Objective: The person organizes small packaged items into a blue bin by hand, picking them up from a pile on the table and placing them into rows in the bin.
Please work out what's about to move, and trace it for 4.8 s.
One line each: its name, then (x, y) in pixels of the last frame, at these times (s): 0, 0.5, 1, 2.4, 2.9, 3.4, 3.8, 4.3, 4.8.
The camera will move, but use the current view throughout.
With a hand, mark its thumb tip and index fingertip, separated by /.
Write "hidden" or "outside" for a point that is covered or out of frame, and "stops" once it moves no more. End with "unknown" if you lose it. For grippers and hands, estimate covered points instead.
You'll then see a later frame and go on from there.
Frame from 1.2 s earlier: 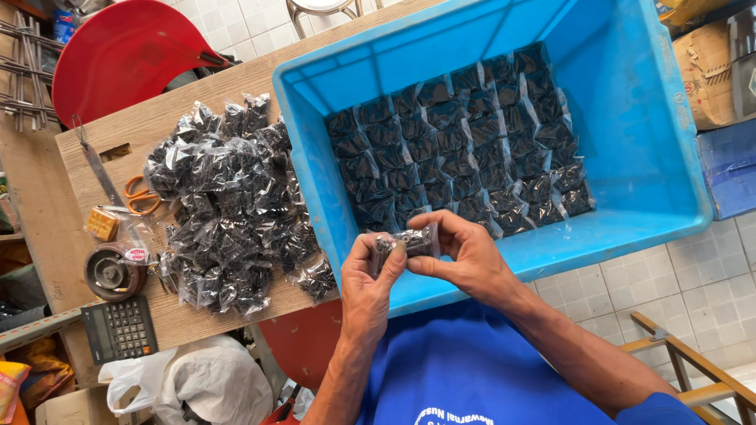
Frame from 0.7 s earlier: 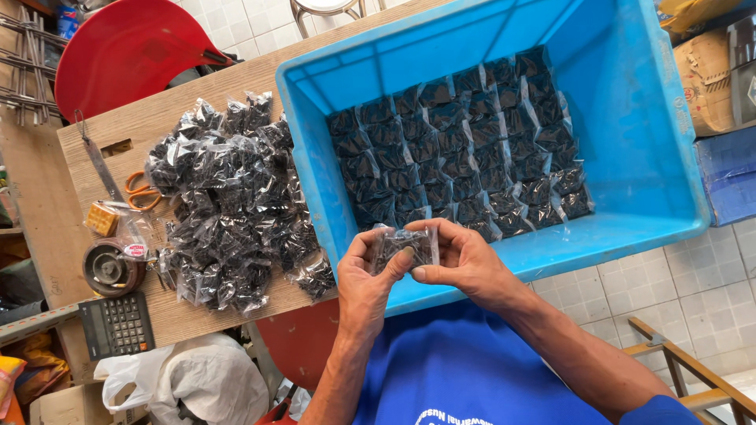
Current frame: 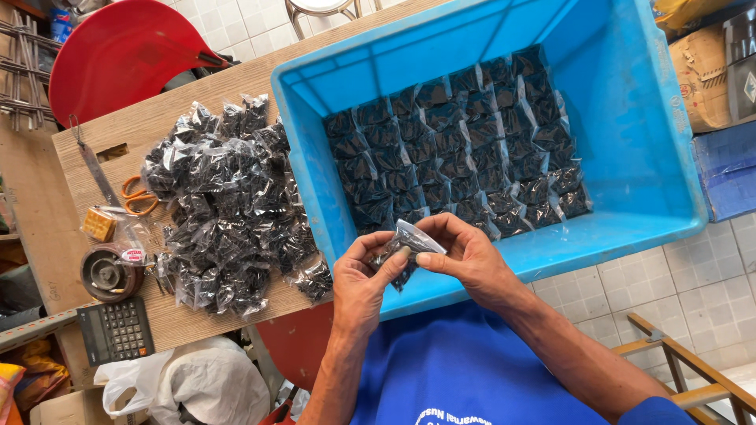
small clear packet of black pieces: (402, 251) (398, 247) (397, 241) (413, 244) (408, 235) (402, 240) (397, 236) (392, 235) (388, 230)
left hand: (406, 253)/(388, 231) (415, 264)/(383, 220) (410, 255)/(386, 218) (403, 240)/(404, 235) (400, 238)/(397, 229) (392, 238)/(388, 228) (403, 241)/(393, 221) (392, 240)/(378, 218) (397, 238)/(385, 219)
right hand: (412, 258)/(412, 229) (414, 247)/(408, 226) (413, 248)/(411, 218) (411, 250)/(409, 232) (414, 238)/(416, 210) (410, 236)/(410, 231) (412, 237)/(415, 235) (403, 237)/(402, 227) (403, 230)/(403, 227)

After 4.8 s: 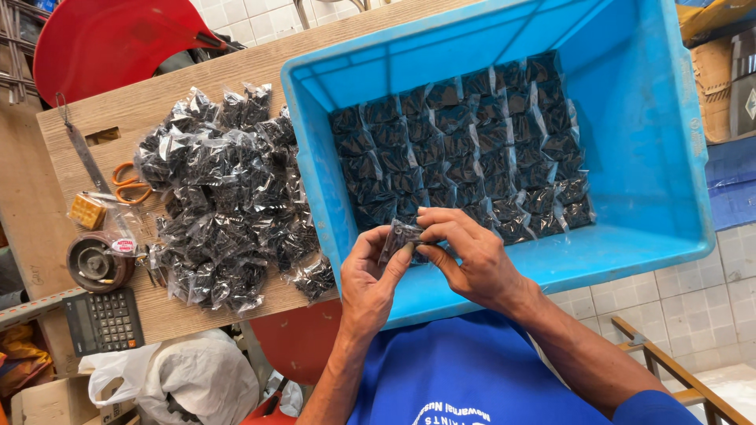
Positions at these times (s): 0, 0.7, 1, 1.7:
small clear packet of black pieces: (404, 242) (422, 239) (424, 246) (418, 239)
left hand: (412, 250)/(400, 228) (390, 256)/(383, 225) (396, 243)/(401, 243) (417, 252)/(389, 217)
right hand: (421, 243)/(421, 240) (432, 250)/(431, 207) (424, 254)/(429, 225) (421, 259)/(421, 226)

